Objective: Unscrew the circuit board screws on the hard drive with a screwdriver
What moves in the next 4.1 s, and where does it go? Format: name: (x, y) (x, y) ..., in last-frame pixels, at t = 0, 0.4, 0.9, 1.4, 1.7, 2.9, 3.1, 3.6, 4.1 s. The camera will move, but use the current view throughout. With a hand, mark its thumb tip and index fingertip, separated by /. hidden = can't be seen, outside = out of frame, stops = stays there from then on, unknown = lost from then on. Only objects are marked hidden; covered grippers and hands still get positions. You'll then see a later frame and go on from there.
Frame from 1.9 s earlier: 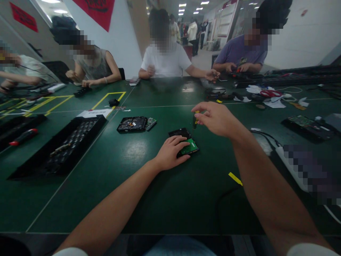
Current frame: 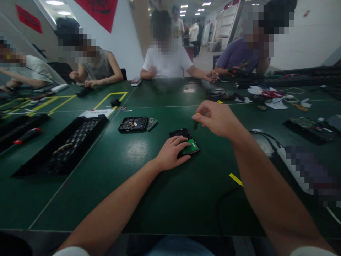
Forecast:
left hand: (189, 157)/(192, 144) (189, 157)/(191, 144) (189, 157)/(191, 144) (189, 157)/(192, 144) (189, 157)/(191, 144) (185, 147)/(191, 144) (185, 147)/(191, 144) (183, 150)/(191, 144) (185, 147)/(191, 143)

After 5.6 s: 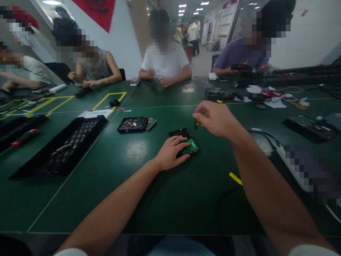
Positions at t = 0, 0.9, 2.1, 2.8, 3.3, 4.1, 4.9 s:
right hand: (194, 115)/(195, 115) (194, 116)/(193, 116) (191, 110)/(192, 112) (195, 108)/(195, 113) (197, 110)/(197, 114) (194, 108)/(194, 114) (193, 109)/(194, 113)

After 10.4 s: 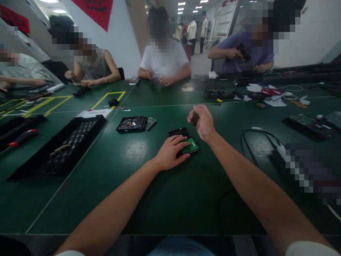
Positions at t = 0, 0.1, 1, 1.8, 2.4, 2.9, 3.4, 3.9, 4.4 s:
right hand: (194, 104)/(196, 109) (193, 104)/(195, 110) (195, 104)/(192, 110) (193, 105)/(190, 111) (196, 105)/(193, 110) (193, 105)/(194, 109) (193, 104)/(194, 108) (195, 103)/(190, 111) (194, 105)/(197, 110)

